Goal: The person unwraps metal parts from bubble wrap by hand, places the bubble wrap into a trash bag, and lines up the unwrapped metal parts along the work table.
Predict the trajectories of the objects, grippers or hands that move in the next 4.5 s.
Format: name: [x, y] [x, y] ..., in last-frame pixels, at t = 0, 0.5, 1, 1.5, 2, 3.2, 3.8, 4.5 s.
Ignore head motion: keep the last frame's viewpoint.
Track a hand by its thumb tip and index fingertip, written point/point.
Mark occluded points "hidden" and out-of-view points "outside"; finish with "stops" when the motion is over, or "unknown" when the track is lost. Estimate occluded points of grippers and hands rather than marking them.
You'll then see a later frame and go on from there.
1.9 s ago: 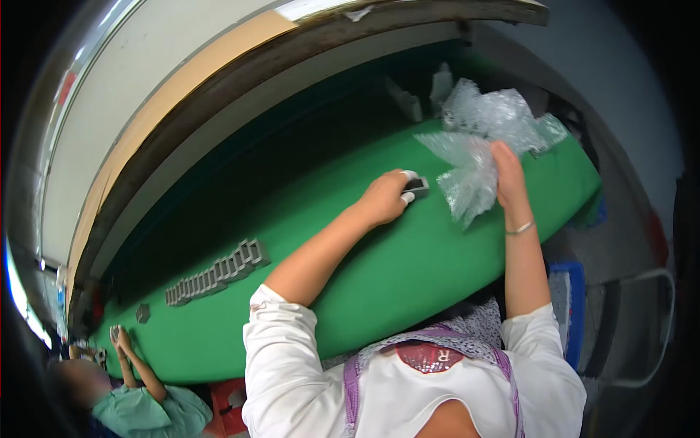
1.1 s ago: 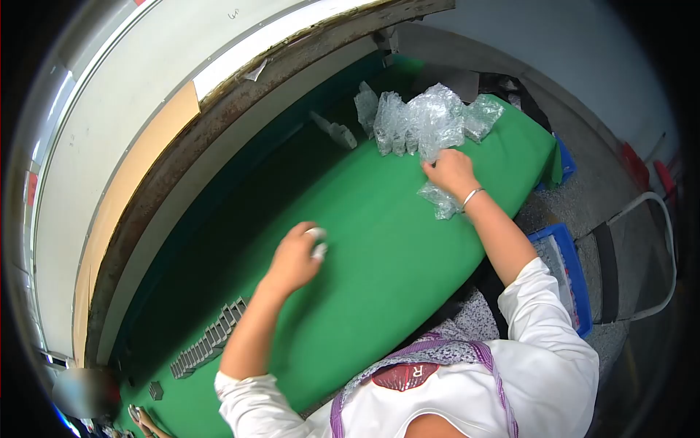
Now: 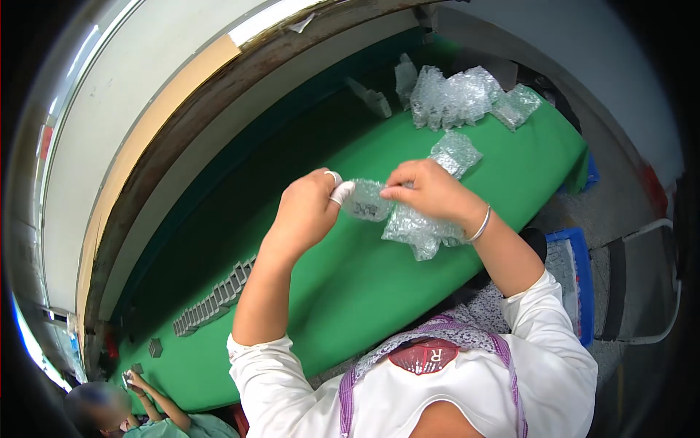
bunch of clear bubble wrap: [421, 230] [430, 217] [505, 227] [457, 214] [469, 228] [412, 238] [463, 188] [429, 156]
grey rectangular metal part: [361, 204] [334, 216] [286, 250] [269, 276] hidden [255, 276] [255, 276] hidden
grey rectangular metal part: [455, 155] [455, 155] [455, 155] [432, 156] [439, 182] [339, 203] [375, 220] [273, 262]
left hand: [347, 188]/[333, 193] [342, 221]/[325, 211] [278, 262]/[278, 244] [271, 281]/[262, 265] [278, 278]/[275, 258] [349, 209]/[344, 202] [385, 229]/[372, 210] [339, 225]/[321, 202]
right hand: [387, 196]/[395, 191] [430, 174]/[440, 184] [496, 181]/[498, 186] [439, 178]/[447, 177] [453, 187]/[453, 190] [375, 192]/[364, 191] [471, 139]/[455, 150] [409, 114]/[429, 113]

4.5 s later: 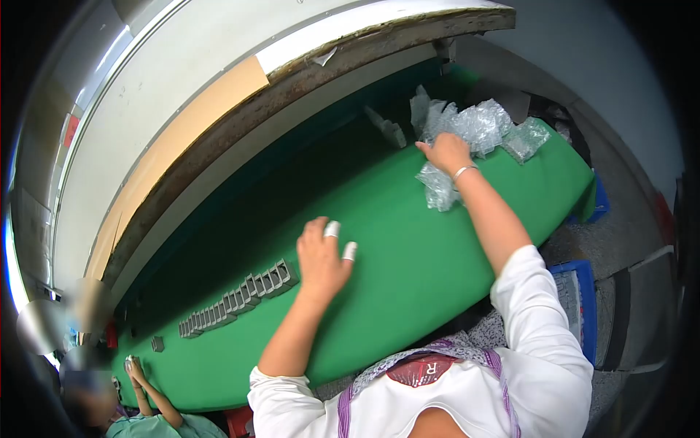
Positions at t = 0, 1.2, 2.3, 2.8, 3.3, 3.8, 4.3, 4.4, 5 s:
bunch of clear bubble wrap: [439, 187] [432, 264] [437, 218] [435, 224] [429, 248] [445, 218] [461, 179] [457, 177] [453, 186]
grey rectangular metal part: hidden [358, 249] [292, 267] [292, 267] [292, 267] [292, 267] [292, 267] [292, 267] hidden
grey rectangular metal part: [392, 131] [392, 131] [392, 131] [386, 169] [380, 201] [365, 186] [398, 241] [396, 245] [290, 271]
left hand: [350, 247]/[334, 225] [350, 249]/[345, 244] [322, 209]/[318, 197] [382, 166]/[380, 166] [375, 198]/[371, 201] [371, 185]/[366, 179] [402, 252]/[389, 231] [399, 260]/[391, 235] [298, 287]/[284, 266]
right hand: [421, 146]/[441, 145] [392, 233]/[397, 237] [412, 176]/[414, 183] [410, 187]/[419, 188] [398, 215]/[410, 215] [424, 176]/[422, 179] [466, 144]/[453, 141] [465, 142]/[452, 139] [457, 146]/[447, 150]

